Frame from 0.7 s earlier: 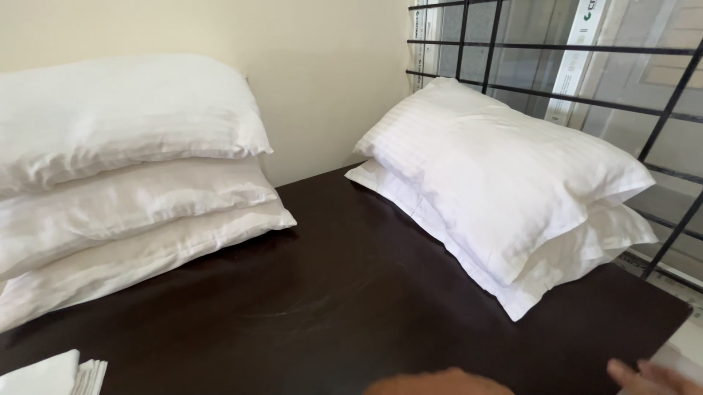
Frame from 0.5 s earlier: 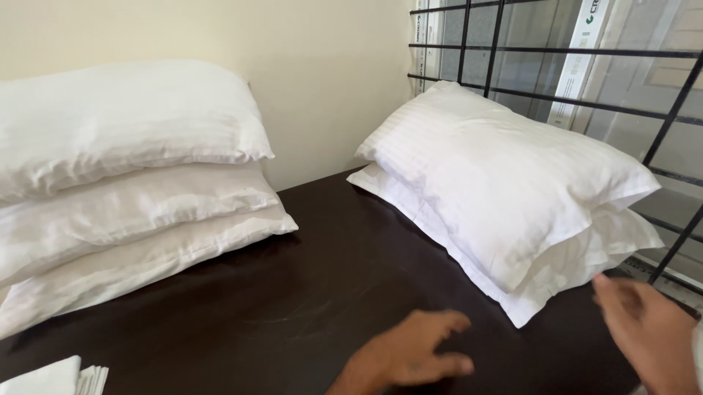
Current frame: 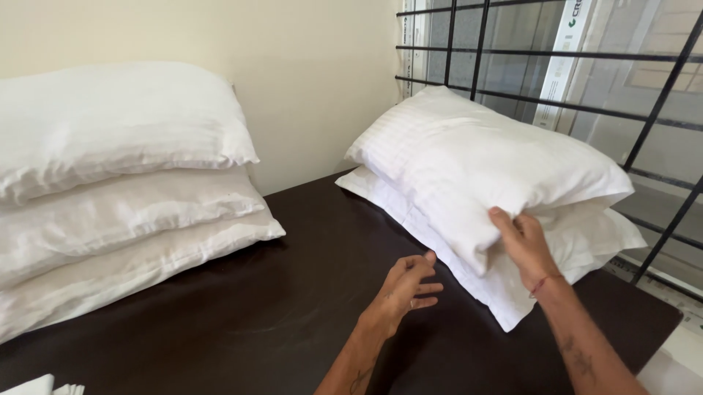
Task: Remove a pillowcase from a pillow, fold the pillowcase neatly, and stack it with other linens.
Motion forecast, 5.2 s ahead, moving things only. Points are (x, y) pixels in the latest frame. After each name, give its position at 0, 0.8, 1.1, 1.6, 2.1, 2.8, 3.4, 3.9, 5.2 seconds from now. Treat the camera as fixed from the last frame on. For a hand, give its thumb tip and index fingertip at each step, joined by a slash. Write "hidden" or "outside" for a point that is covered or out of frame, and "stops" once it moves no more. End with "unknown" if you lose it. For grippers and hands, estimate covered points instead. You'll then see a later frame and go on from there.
white pillow in striped pillowcase: (478, 173) (380, 255) (339, 270) (327, 297) (311, 315) (309, 313) (302, 327) (308, 305) (317, 296)
left hand: (431, 251)/(422, 262) (299, 309)/(286, 311) (260, 346)/(250, 362) (307, 389)/(241, 325) outside outside/(310, 375) (337, 385)/(318, 389) (272, 370)/(266, 369) outside/(277, 346)
right hand: (494, 211)/(493, 227) (457, 318)/(467, 292) (419, 311)/(421, 301) (429, 364)/(427, 350) (390, 382)/(389, 362) (394, 379)/(410, 333) (360, 385)/(361, 344) (419, 359)/(428, 324) (442, 366)/(429, 292)

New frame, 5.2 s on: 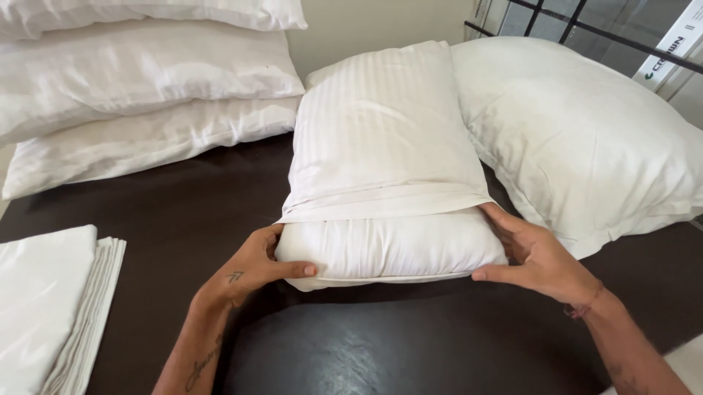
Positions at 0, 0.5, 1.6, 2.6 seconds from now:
left hand: (316, 274)/(305, 230) (276, 227)/(291, 200) (310, 232)/(306, 219) (274, 229)/(300, 230)
right hand: (478, 273)/(477, 201) (481, 245)/(492, 190) (464, 250)/(477, 214) (508, 224)/(492, 227)

